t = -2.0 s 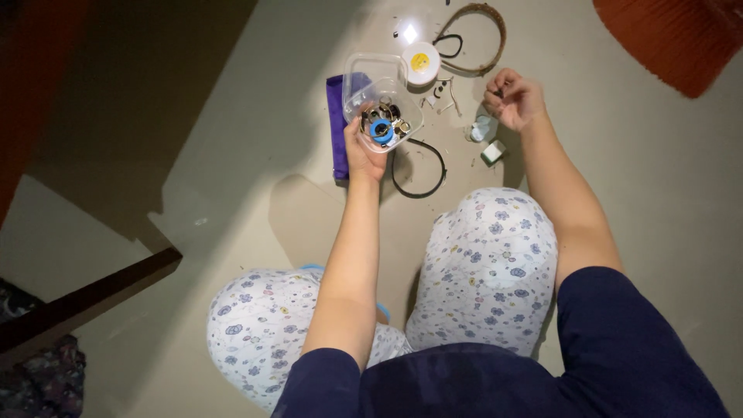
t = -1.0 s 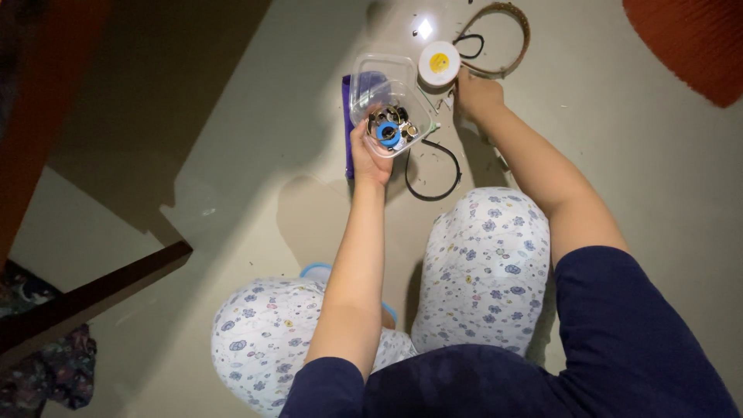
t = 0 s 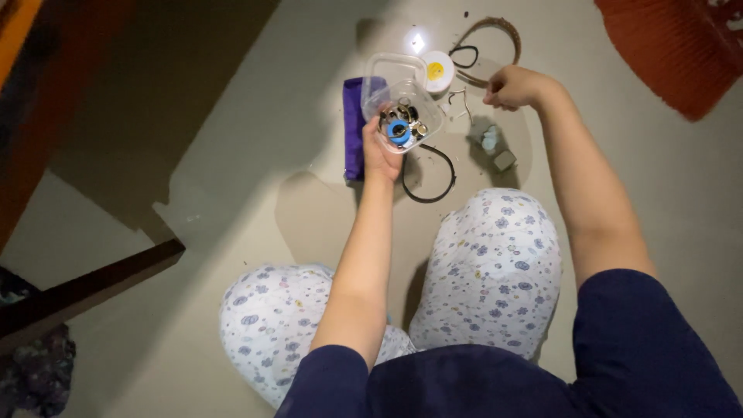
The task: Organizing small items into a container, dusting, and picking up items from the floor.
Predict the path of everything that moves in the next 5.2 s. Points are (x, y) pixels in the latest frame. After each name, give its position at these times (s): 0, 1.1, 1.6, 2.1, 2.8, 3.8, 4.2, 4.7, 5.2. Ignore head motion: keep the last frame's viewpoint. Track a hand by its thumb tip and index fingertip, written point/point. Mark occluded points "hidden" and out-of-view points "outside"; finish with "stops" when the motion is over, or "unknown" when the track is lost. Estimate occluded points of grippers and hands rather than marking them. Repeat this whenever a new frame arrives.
clear plastic container of trinkets: (405, 118) (413, 93) (384, 113) (375, 108) (381, 122) (347, 194) (92, 351) outside outside
clear plastic lid: (392, 80) (377, 60) (359, 80) (350, 70) (360, 80) (359, 152) (273, 208) outside outside
left hand: (375, 116)/(389, 101) (395, 95)/(389, 88) (354, 126)/(364, 107) (348, 122)/(357, 102) (364, 124)/(379, 108) (352, 173)/(381, 161) (313, 207)/(338, 196) (130, 232)/(159, 211) (84, 269)/(115, 250)

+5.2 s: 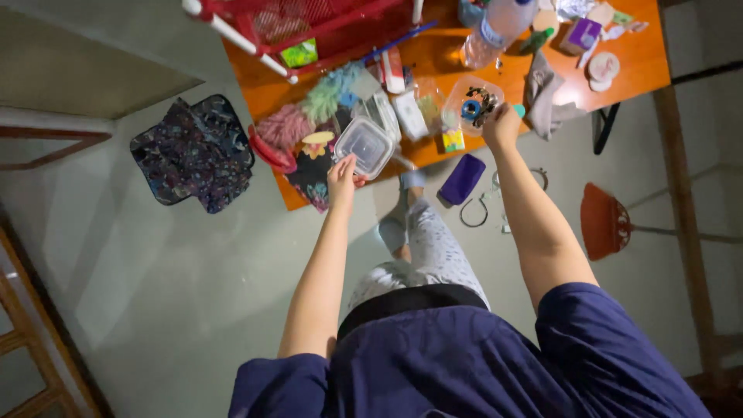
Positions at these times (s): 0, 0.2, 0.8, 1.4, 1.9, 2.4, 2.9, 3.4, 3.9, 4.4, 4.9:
clear plastic container of trinkets: (474, 107) (455, 93) (430, 92) (430, 92) (430, 92) (430, 92) (430, 92) (430, 92) (430, 92) (430, 92) hidden
clear plastic lid: (365, 147) (362, 134) (357, 104) (354, 98) (383, 95) stops
red-pink zip pouch: (271, 152) (271, 152) (271, 152) (271, 152) (271, 152) (281, 146) (272, 112) (404, 101) (446, 126) (438, 129) (443, 110)
left hand: (353, 157)/(356, 153) (351, 150)/(354, 146) (358, 135)/(361, 135) (350, 128)/(344, 122) (342, 114)/(336, 109) (269, 166)/(270, 165) (306, 122)/(267, 88) (390, 109)/(379, 63) (428, 130)/(430, 126) (423, 117)/(432, 132) (419, 107)/(429, 130)
right hand: (493, 108)/(495, 110) (477, 97)/(479, 97) (409, 85)/(413, 81) (423, 79)/(424, 75) (398, 101)/(396, 93) (310, 168)/(306, 157) (330, 124)/(320, 115) (440, 101)/(437, 92) (458, 134)/(465, 98) (464, 114)/(451, 112) (461, 104)/(453, 116)

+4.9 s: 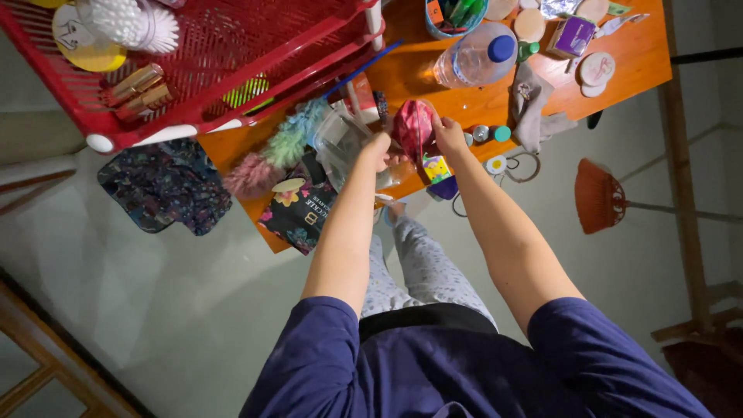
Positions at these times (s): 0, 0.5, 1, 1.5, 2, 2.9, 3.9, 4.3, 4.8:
clear plastic container of trinkets: hidden hidden hidden (435, 105) (409, 141) (334, 157) (371, 158) (369, 155) (367, 144)
clear plastic lid: (341, 139) (341, 139) (341, 139) (341, 139) (341, 139) (408, 94) (370, 167) (369, 149) (364, 137)
red-pink zip pouch: (413, 128) (422, 110) (425, 121) (361, 116) (318, 168) hidden (286, 214) stops
left hand: (390, 118)/(404, 140) (395, 113)/(404, 106) (405, 113)/(408, 111) (333, 116)/(342, 104) (322, 142)/(322, 136) (295, 151)/(302, 138) (326, 139)/(372, 127) (350, 143)/(354, 116) (326, 113)/(354, 112)
right hand: (433, 113)/(427, 125) (447, 106)/(434, 102) (443, 107)/(445, 109) (468, 106)/(467, 109) (440, 150)/(437, 150) (417, 119)/(422, 102) (391, 201)/(388, 195) (398, 119)/(393, 105) (388, 104)/(370, 114)

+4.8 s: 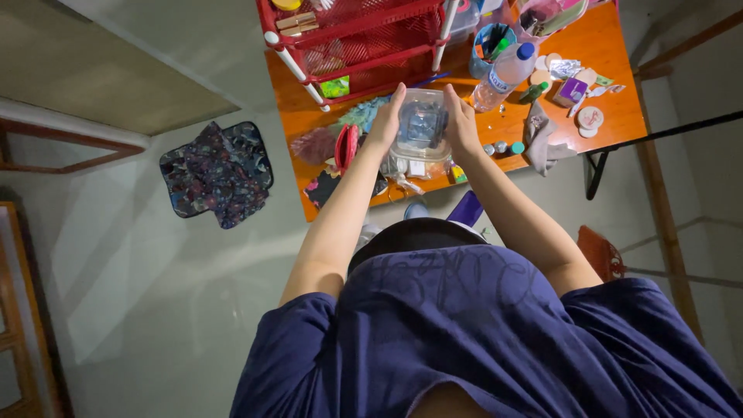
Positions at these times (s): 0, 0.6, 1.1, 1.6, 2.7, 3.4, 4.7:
clear plastic container of trinkets: (421, 124) (418, 114) (359, 118) hidden (375, 64) stops
clear plastic lid: (421, 117) (418, 109) (358, 114) hidden (376, 62) stops
red-pink zip pouch: (346, 147) (346, 147) (346, 147) (346, 147) (391, 117) (432, 132) (415, 137)
left hand: (401, 87)/(416, 102) (387, 91)/(394, 127) (324, 118)/(345, 125) (348, 126)/(357, 127) (400, 149)/(391, 142) (428, 152)/(422, 146) (423, 148)/(419, 146)
right hand: (451, 88)/(432, 98) (452, 86)/(433, 90) (377, 114)/(375, 110) (380, 61)/(383, 54) (466, 96)/(469, 88) (431, 155)/(433, 145) (419, 163)/(426, 150)

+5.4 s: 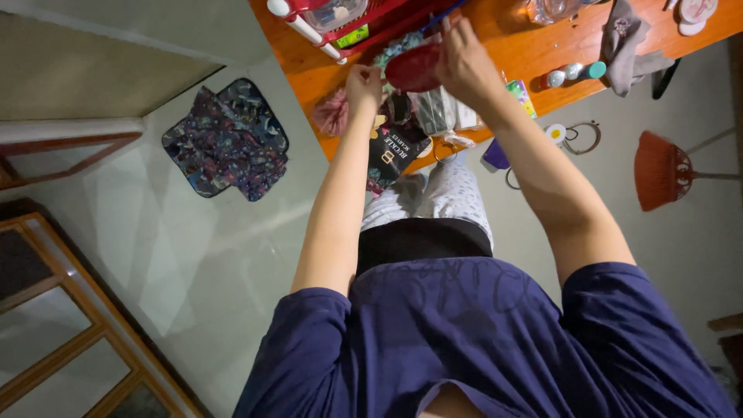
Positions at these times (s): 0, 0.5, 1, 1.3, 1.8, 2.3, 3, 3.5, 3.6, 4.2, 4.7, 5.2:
red-pink zip pouch: (414, 69) (378, 91) (369, 104) (364, 110) stops
translucent plastic bag of dark packets: (433, 111) (436, 99) (454, 75) (461, 70) (468, 66) (457, 59) (451, 113) (433, 77) (470, 77) (413, 92) (440, 122) (397, 86)
left hand: (378, 70)/(374, 73) (356, 110)/(360, 116) (373, 101)/(367, 105) (422, 89)/(422, 91) (452, 93)/(450, 74) (440, 64)/(435, 51) (455, 108)/(447, 63) (438, 88)/(424, 69) (455, 106)/(442, 93) (395, 73)/(404, 72) (423, 98)/(436, 100) (374, 59)/(393, 63)
right hand: (441, 49)/(444, 34) (431, 118)/(458, 95) (451, 91)/(470, 74) (480, 88)/(472, 55) (493, 89)/(481, 61) (490, 54)/(461, 51) (462, 62)/(457, 30) (446, 97)/(446, 81) (470, 87)/(478, 81) (403, 136)/(420, 96) (490, 69)/(500, 64) (491, 100)/(495, 103)

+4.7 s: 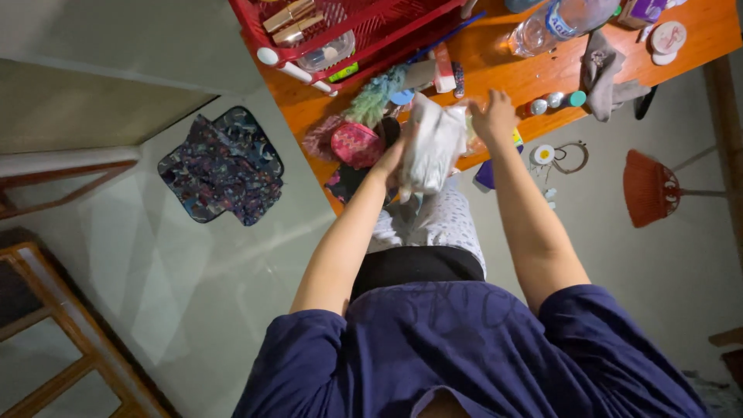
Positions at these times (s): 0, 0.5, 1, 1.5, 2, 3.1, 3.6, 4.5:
translucent plastic bag of dark packets: (430, 145) (388, 112) (417, 114) (426, 117) (445, 114) (409, 77) (391, 100) (411, 96)
gray cloth: (601, 73) (601, 73) (601, 73) (586, 56) (584, 47) (411, 74) (391, 57) (395, 73)
left hand: (412, 124)/(424, 125) (364, 90)/(382, 92) (397, 88)/(409, 91) (404, 97)/(419, 101) (422, 88)/(435, 92) (395, 62)/(397, 42) (382, 66)/(389, 57) (367, 81)/(392, 74)
right hand: (474, 95)/(483, 90) (476, 123)/(481, 126) (552, 107)/(563, 101) (554, 93)/(559, 88) (583, 68)/(583, 47) (409, 73)/(399, 47) (402, 69)/(405, 43) (387, 115)/(381, 102)

